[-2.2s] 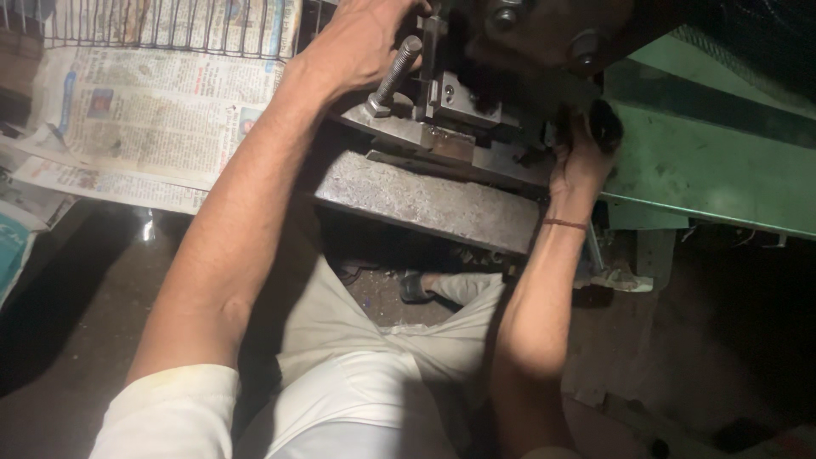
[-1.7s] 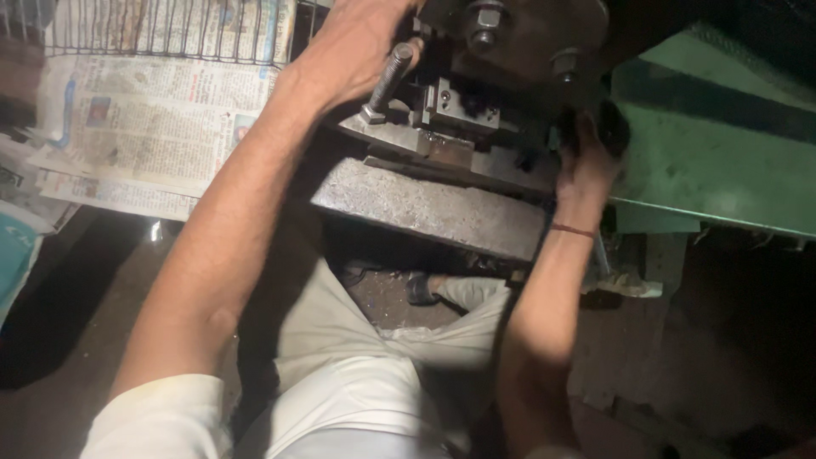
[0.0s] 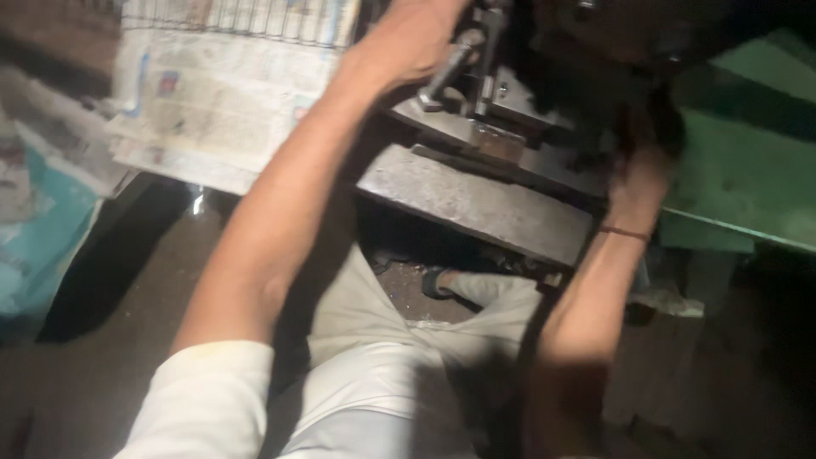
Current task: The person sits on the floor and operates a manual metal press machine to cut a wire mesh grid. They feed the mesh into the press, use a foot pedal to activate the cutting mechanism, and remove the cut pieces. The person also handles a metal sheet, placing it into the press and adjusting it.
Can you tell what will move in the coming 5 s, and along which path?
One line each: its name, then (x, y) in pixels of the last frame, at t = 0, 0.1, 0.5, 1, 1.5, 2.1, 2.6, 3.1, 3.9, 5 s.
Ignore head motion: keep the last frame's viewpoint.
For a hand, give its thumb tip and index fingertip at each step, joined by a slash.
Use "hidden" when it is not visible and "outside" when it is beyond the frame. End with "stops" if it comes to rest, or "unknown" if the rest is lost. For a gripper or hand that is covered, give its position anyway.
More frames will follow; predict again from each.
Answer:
wire mesh grid strip: hidden (235, 22) (263, 14) (211, 28) (212, 17) (213, 21) (223, 12) (219, 14) (219, 17) (229, 13)
right hand: (638, 114)/(656, 93) (640, 114)/(654, 96) (625, 132)/(644, 110) (616, 123)/(629, 102) (618, 125)/(632, 106) (606, 120)/(616, 103) (608, 121)/(620, 113) (603, 114)/(606, 104) (610, 119)/(619, 105) (599, 121)/(600, 114)

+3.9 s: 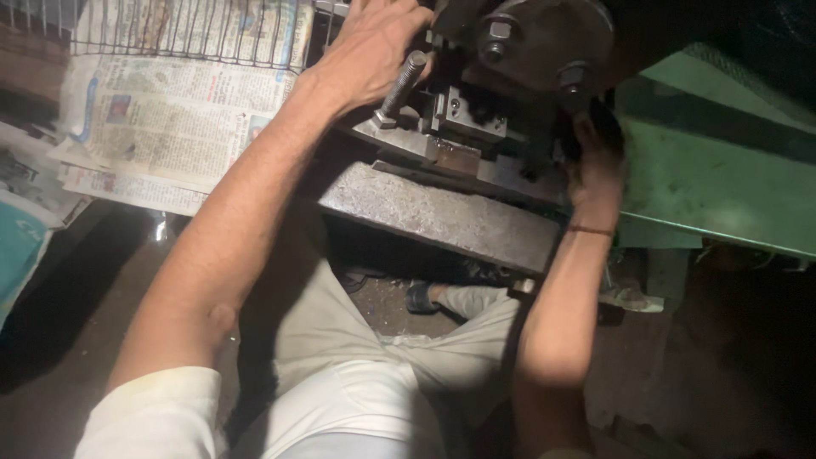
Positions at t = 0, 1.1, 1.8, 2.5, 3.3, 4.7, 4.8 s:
left hand: (430, 58)/(429, 21) (430, 75)/(438, 17) (423, 70)/(431, 20) (419, 62)/(433, 14) stops
right hand: (581, 117)/(589, 104) (571, 120)/(572, 113) (564, 120)/(572, 110) (569, 120)/(564, 114) (576, 123)/(583, 116) (561, 119)/(561, 109) (562, 116)/(562, 111)

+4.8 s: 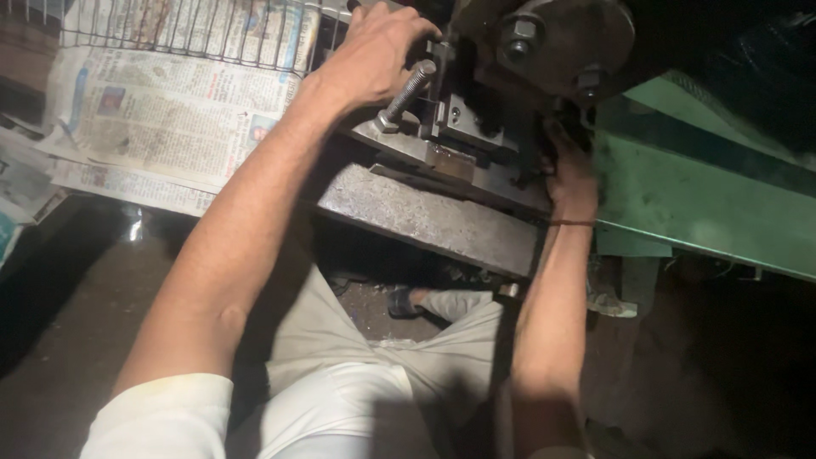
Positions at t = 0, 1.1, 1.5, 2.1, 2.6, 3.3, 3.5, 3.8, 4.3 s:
wire mesh grid strip: (189, 28) (178, 39) (186, 31) (193, 37) (201, 39) (200, 36) (194, 41) (186, 43) (192, 31)
left hand: (418, 72)/(433, 30) (418, 82)/(415, 33) (408, 78)/(430, 30) (417, 89)/(427, 34) (425, 88)/(431, 39) (424, 83)/(428, 31) (424, 88)/(420, 41) (428, 83)/(422, 27) (421, 80)/(433, 37)

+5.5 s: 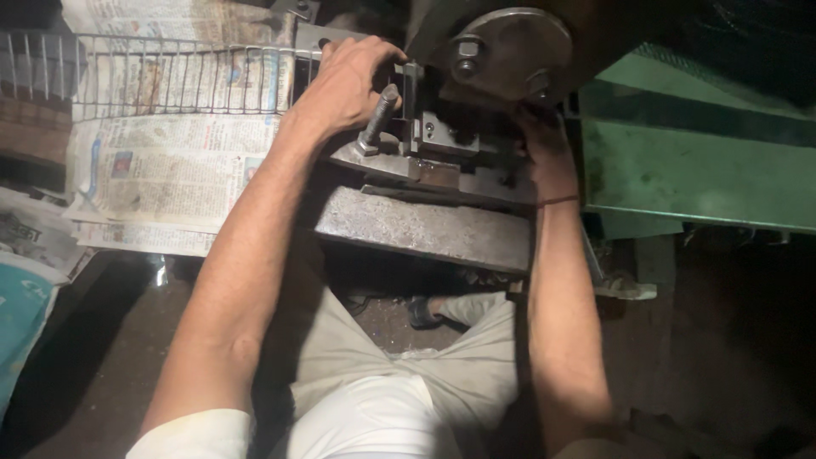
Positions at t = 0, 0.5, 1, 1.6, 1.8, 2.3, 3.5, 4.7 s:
wire mesh grid strip: (181, 79) (181, 72) (165, 82) (172, 71) (172, 71) (180, 79) (165, 89) (186, 88)
right hand: (517, 110)/(516, 106) (514, 121)/(514, 116) (509, 119)/(517, 111) (503, 117)/(509, 111) (500, 117)/(506, 113) (497, 109)/(503, 100) (502, 123)/(500, 113) (487, 137)/(480, 122)

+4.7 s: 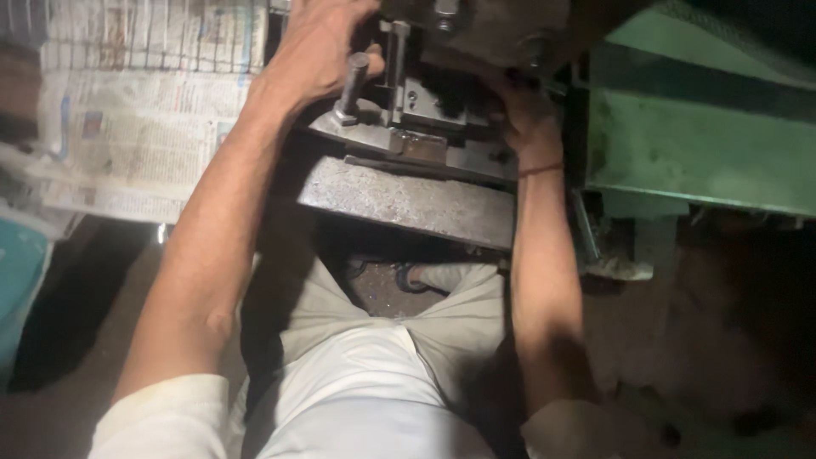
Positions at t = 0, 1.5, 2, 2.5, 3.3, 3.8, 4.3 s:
wire mesh grid strip: (153, 36) (145, 49) (141, 47) (142, 43) (190, 61) (164, 51) (161, 62)
left hand: (376, 59)/(379, 11) (365, 69)/(350, 23) (368, 70)/(357, 11) (369, 71)/(361, 21) (354, 78)/(342, 21) (359, 75)/(340, 29) (346, 83)/(339, 28)
right hand: (491, 98)/(484, 81) (491, 87)/(494, 75) (478, 85)/(484, 77) (472, 85)/(471, 73) (366, 306)/(367, 289) (372, 297)/(385, 274) (374, 298)/(388, 274)

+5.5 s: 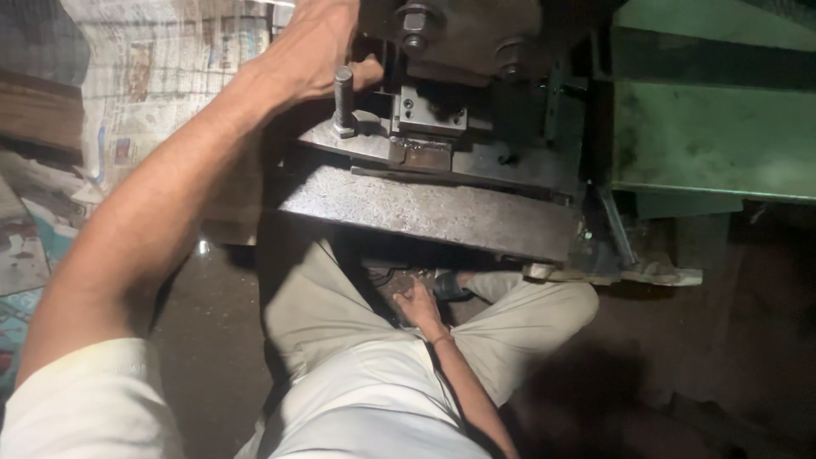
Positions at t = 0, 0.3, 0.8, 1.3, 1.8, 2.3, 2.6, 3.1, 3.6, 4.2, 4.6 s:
wire mesh grid strip: (166, 32) (167, 28) (179, 29) (159, 46) (173, 67) (153, 42) (134, 50) (141, 56) (143, 63) stops
left hand: (368, 68)/(356, 21) (372, 71)/(375, 20) (377, 74)/(379, 25) (331, 84)/(335, 34) (319, 89)/(315, 33) (351, 69)/(334, 33) (359, 58)/(349, 19) (344, 61)/(360, 13) (353, 66)/(370, 10) stops

